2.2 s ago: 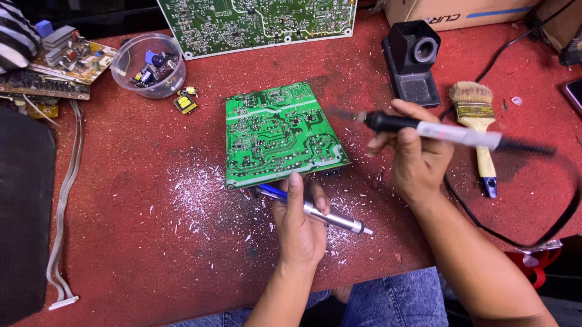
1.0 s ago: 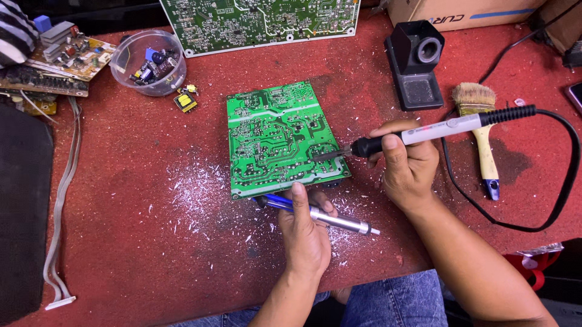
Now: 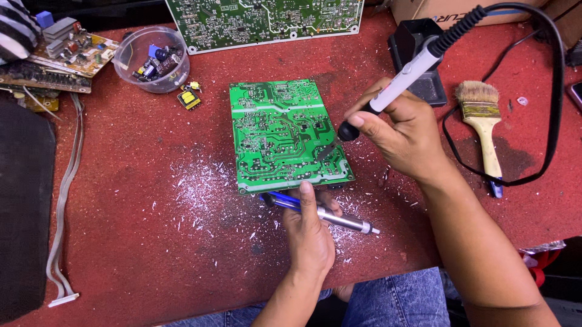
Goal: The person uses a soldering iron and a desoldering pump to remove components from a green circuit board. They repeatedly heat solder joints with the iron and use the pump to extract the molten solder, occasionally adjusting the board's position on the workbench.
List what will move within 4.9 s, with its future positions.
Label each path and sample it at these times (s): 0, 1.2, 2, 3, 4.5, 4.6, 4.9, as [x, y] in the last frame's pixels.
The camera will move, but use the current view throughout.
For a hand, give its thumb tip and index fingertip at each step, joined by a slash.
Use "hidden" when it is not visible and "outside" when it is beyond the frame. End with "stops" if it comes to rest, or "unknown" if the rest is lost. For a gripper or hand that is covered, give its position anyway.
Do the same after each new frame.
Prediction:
grey and black soldering iron: [389, 94] [407, 99] [407, 100] [393, 111] [399, 140] stops
left hand: [305, 184]/[311, 192] [302, 185]/[311, 186] [283, 188]/[301, 194] [290, 187]/[306, 194] stops
right hand: [353, 116]/[348, 118] [370, 119]/[359, 117] [375, 110]/[362, 110] [357, 124]/[346, 122] [357, 149]/[345, 138] stops

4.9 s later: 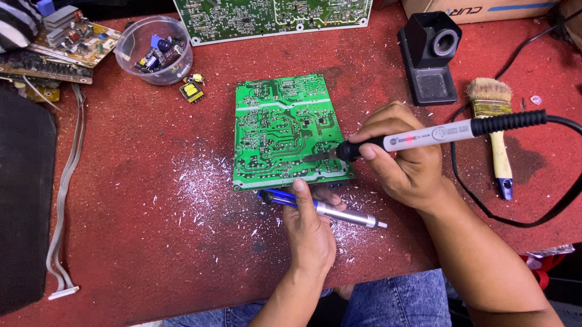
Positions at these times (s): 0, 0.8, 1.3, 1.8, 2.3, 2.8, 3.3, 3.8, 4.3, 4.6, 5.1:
grey and black soldering iron: [411, 139] [412, 147] [409, 148] [404, 168] [395, 168] [388, 167] [404, 147] [396, 161] [399, 148] [401, 167] [400, 171]
left hand: [296, 183]/[315, 188] [298, 184]/[315, 185] [297, 183]/[314, 185] [301, 183]/[321, 186] [301, 183]/[320, 182] [300, 180]/[316, 189] [303, 181]/[316, 189] [303, 181]/[322, 189] [310, 180]/[313, 190] stops
right hand: [366, 147]/[353, 136] [364, 153]/[353, 141] [360, 155]/[352, 141] [350, 167]/[345, 154] [345, 165]/[343, 154] [341, 162]/[339, 153] [355, 151]/[349, 142] [348, 159]/[346, 150] [350, 157]/[360, 131] [353, 170]/[363, 155] [352, 169]/[363, 158]

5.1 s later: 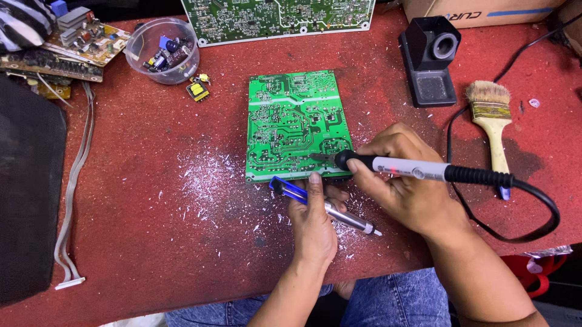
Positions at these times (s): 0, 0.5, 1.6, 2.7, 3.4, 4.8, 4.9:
grey and black soldering iron: [398, 167] [405, 146] [407, 116] [415, 108] [415, 109] [421, 129] [422, 130]
right hand: [352, 164]/[363, 155] [362, 146]/[371, 141] [375, 118]/[377, 122] [384, 111]/[383, 116] [383, 112]/[383, 117] [384, 125]/[384, 127] [385, 128]/[386, 128]

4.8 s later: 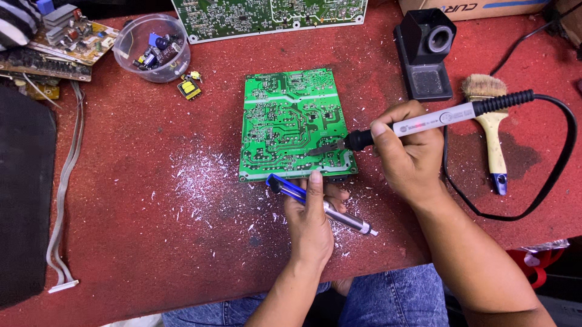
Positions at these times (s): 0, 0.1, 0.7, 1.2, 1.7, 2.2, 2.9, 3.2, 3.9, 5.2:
grey and black soldering iron: [415, 125] [416, 127] [398, 176] [411, 135] [417, 151] [415, 153] [408, 173] [408, 175] [406, 109] [413, 116]
blue and silver desoldering pump: [320, 205] [320, 205] [322, 206] [324, 207] [323, 206] [323, 207] [323, 207] [323, 205] [321, 206] [228, 122]
left hand: [318, 175]/[322, 175] [318, 176]/[322, 175] [322, 178]/[329, 181] [325, 179]/[326, 174] [326, 176]/[321, 167] [327, 178]/[321, 166] [324, 175]/[323, 170] [325, 176]/[324, 172] [324, 176]/[324, 175] [210, 100]/[198, 89]
right hand: [377, 122]/[378, 123] [378, 124]/[379, 125] [348, 157]/[362, 160] [369, 129]/[379, 133] [367, 137]/[378, 146] [364, 139]/[375, 145] [356, 153]/[370, 159] [357, 155]/[371, 160] [388, 99]/[382, 104] [386, 113]/[377, 123]

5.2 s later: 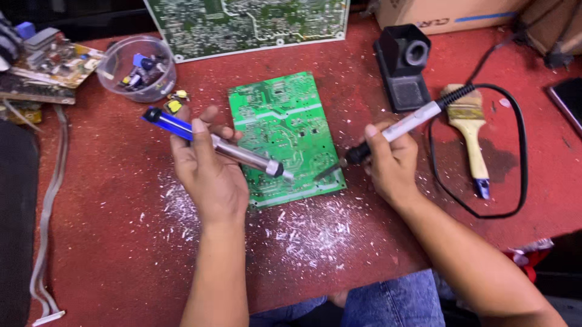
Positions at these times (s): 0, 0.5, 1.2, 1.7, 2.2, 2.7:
grey and black soldering iron: [397, 130] [382, 141] [381, 143] [380, 160] stops
blue and silver desoldering pump: [217, 144] [240, 142] [251, 143] stops
left hand: [198, 123]/[186, 112] [240, 131]/[229, 113] [254, 132]/[240, 112] [255, 136]/[236, 111] [251, 136]/[228, 112] [253, 137]/[229, 111]
right hand: [371, 127]/[363, 137] [354, 141]/[350, 147] [351, 143]/[347, 151] [345, 161]/[347, 170] stops

